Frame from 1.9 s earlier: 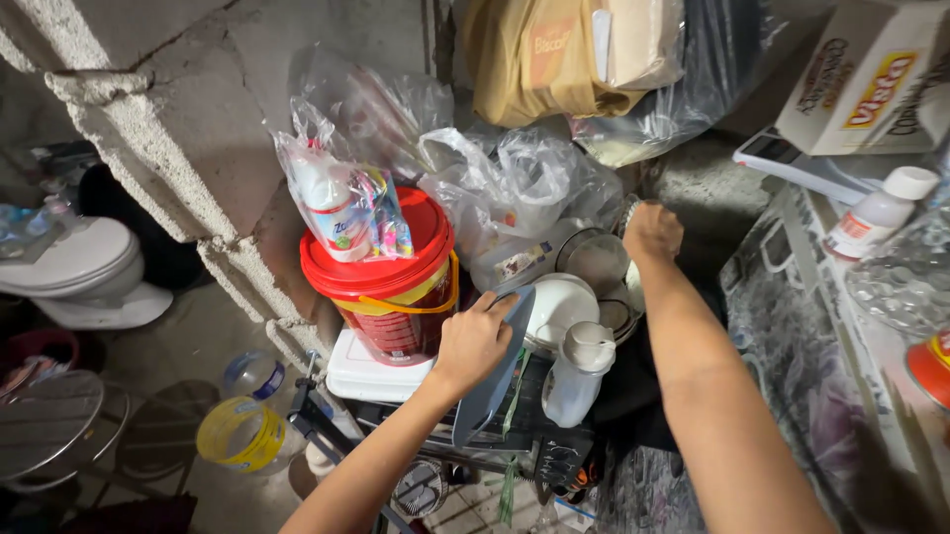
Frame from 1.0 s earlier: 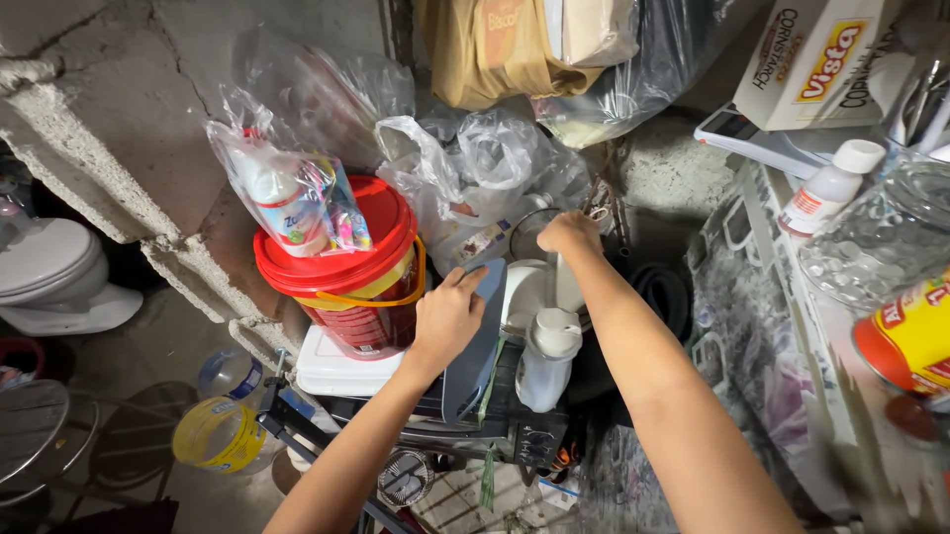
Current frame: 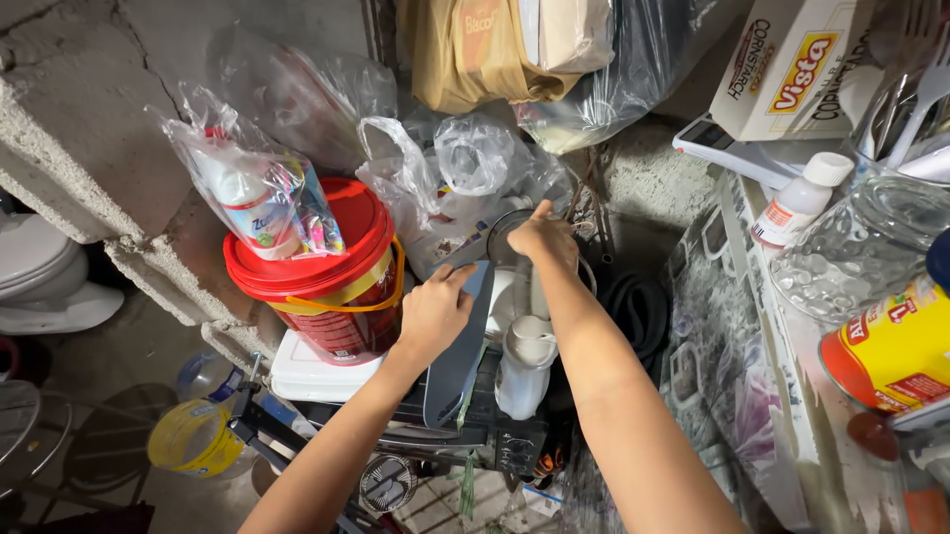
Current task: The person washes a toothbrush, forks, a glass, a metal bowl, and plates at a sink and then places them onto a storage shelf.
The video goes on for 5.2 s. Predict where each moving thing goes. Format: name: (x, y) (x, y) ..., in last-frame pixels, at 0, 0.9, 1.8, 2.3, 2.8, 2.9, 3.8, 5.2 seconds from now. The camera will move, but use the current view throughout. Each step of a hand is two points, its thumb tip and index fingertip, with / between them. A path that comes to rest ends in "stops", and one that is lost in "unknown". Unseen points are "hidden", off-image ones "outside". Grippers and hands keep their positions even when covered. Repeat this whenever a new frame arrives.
white ribbed plate: (540, 288) (580, 255) (585, 254) (584, 248) (585, 216) (584, 219) (594, 243) (559, 291)
blue plastic cutting board: (459, 347) (446, 332) (506, 205) (474, 199) stops
left hand: (460, 296)/(471, 267) (446, 283)/(457, 254) (485, 179)/(488, 145) (525, 259)/(537, 252) (546, 292)/(585, 283) (551, 290)/(592, 284) (555, 288)/(584, 295) (547, 274)/(555, 270)
right hand: (521, 239)/(554, 217) (585, 209)/(590, 176) (579, 215)/(585, 185) (579, 224)/(586, 190) (576, 222)/(581, 190) (578, 221)/(580, 191) (605, 208)/(601, 195) (574, 261)/(578, 255)

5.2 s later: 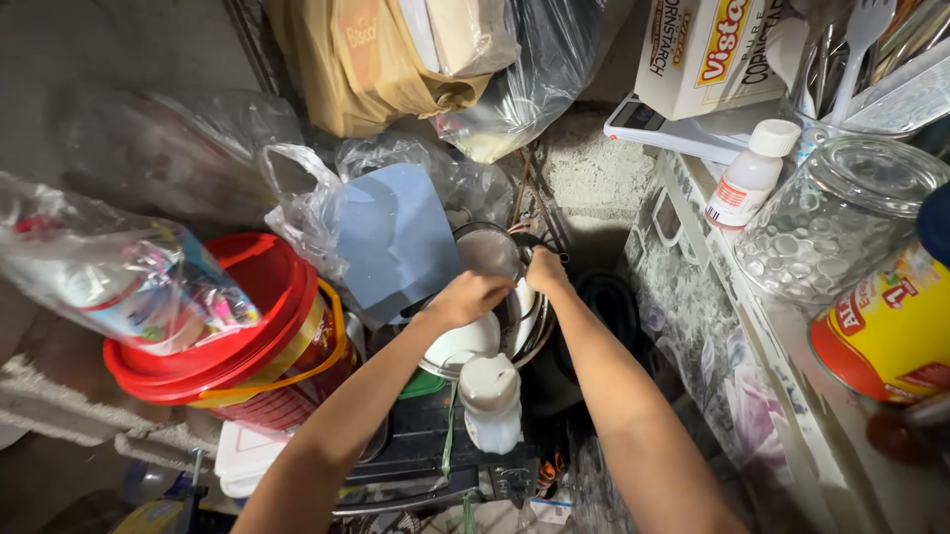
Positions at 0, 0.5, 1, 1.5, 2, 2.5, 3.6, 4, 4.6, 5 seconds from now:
white ribbed plate: (522, 304) (529, 346) (529, 346) (529, 346) (529, 346) (529, 346) hidden hidden hidden hidden
blue plastic cutting board: (395, 242) (389, 250) (405, 253) (456, 277) (467, 279) (411, 370) hidden hidden hidden hidden
left hand: (504, 294)/(512, 287) (395, 294)/(348, 277) (380, 254)/(371, 246) (426, 234)/(438, 219) (446, 284)/(460, 249) outside unknown
right hand: (531, 267)/(535, 259) (477, 235)/(467, 221) (431, 279)/(417, 250) (492, 264)/(489, 229) (471, 279)/(473, 263) outside unknown

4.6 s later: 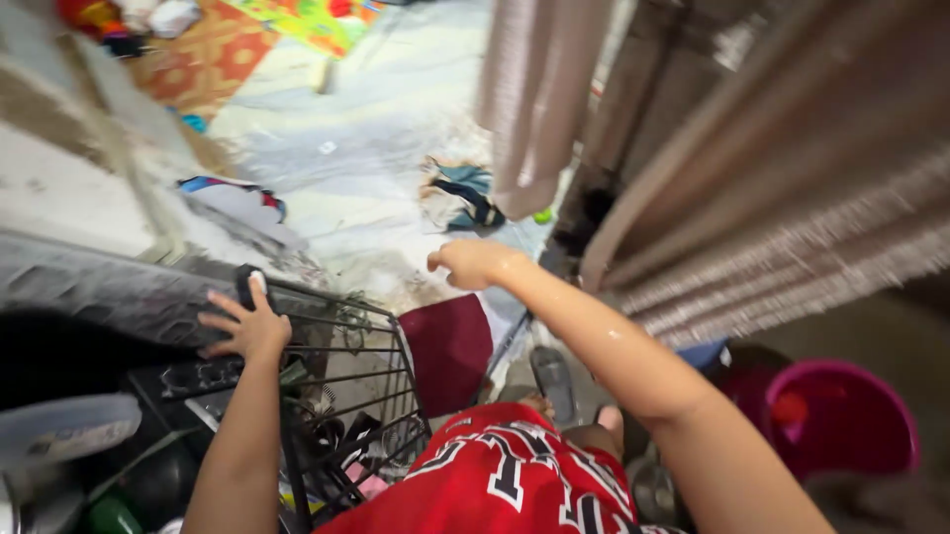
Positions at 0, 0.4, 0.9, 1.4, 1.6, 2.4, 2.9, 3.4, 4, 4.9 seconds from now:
black metal safety gate: (338, 398) (371, 403) (443, 406) (473, 432) (473, 436) (480, 442) (505, 444) (510, 431) (482, 416) (599, 452)
left hand: (286, 310)/(251, 275) (357, 299)/(329, 255) (473, 315)/(455, 282) (492, 325)/(479, 293) (488, 324)/(476, 293) (490, 329)/(478, 297) (515, 344)/(505, 310) (524, 329)/(508, 310) (509, 322)/(494, 313) (711, 502)/(707, 485)
right hand: (455, 278)/(431, 267) (429, 276)/(400, 264) (484, 281)/(466, 267) (510, 284)/(486, 276) (511, 279)/(484, 274) (562, 316)/(485, 275) (532, 292)/(525, 291) (529, 325)/(514, 311) (532, 329)/(504, 317) outside/(768, 519)

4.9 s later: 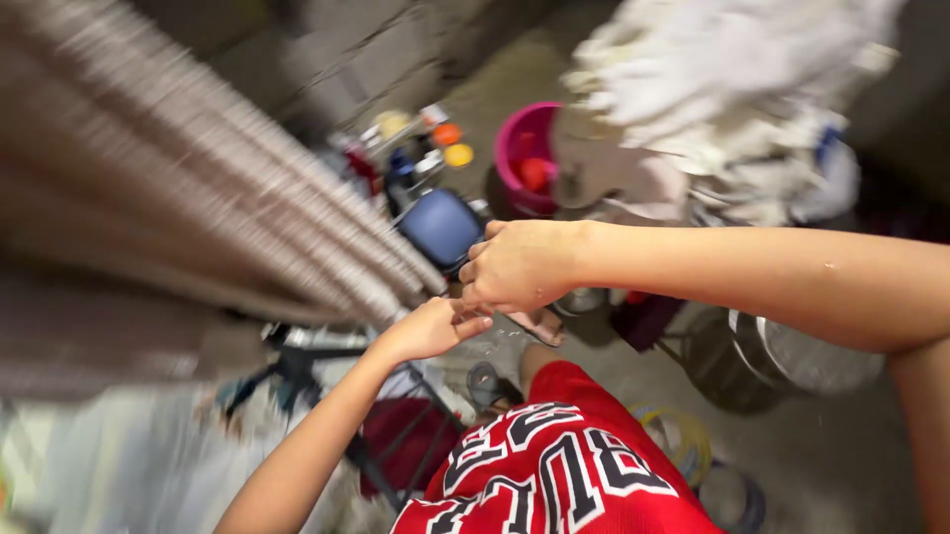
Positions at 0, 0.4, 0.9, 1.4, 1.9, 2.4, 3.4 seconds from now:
left hand: (489, 322)/(488, 312) (716, 265)/(724, 262) outside outside outside outside outside
right hand: (498, 312)/(477, 304) (781, 273)/(768, 260) outside outside outside outside outside

